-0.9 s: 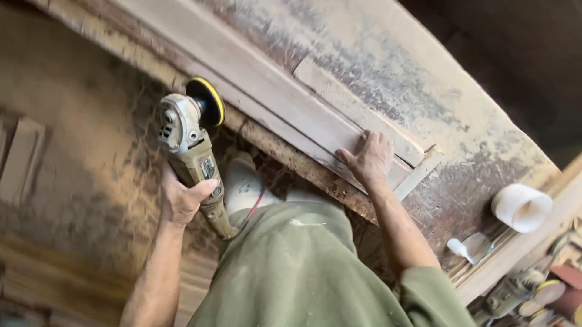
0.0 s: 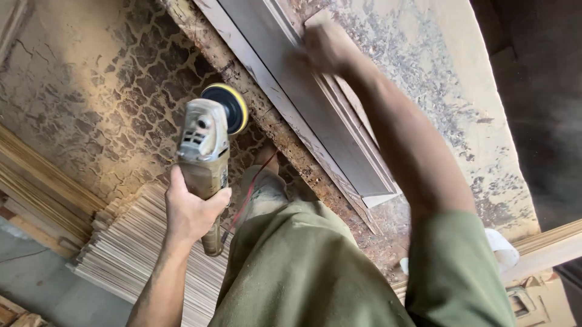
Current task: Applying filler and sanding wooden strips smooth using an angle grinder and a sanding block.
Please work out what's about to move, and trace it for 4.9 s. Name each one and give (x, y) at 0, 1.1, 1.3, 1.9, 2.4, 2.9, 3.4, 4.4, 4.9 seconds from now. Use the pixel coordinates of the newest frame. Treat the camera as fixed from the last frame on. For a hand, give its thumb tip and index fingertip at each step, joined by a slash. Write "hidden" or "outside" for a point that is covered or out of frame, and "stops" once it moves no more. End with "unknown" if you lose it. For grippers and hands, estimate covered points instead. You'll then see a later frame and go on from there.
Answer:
angle grinder with yellow-rimmed sanding disc: (206, 153) (287, 141) (295, 146) (301, 159) (236, 113) (296, 24) (310, 47) (273, 10) outside
long pale wooden strip with mitred ends: (286, 68) (308, 109) (323, 116) (315, 100) (307, 44) (301, 90) (306, 104) (297, 95) (255, 44)
left hand: (224, 192)/(200, 167) (300, 176)/(276, 152) (306, 183)/(281, 160) (309, 193)/(283, 168) (231, 154)/(212, 113) (248, 18)/outside (266, 41)/(299, 13) (226, 13)/outside (180, 40)/outside
right hand: (292, 56)/(308, 57) (348, 144)/(343, 133) (350, 146)/(346, 137) (349, 145)/(353, 141) (389, 115)/(394, 129) (370, 117)/(375, 147) (360, 109)/(366, 145) (369, 121)/(377, 155) (347, 151)/(352, 159)

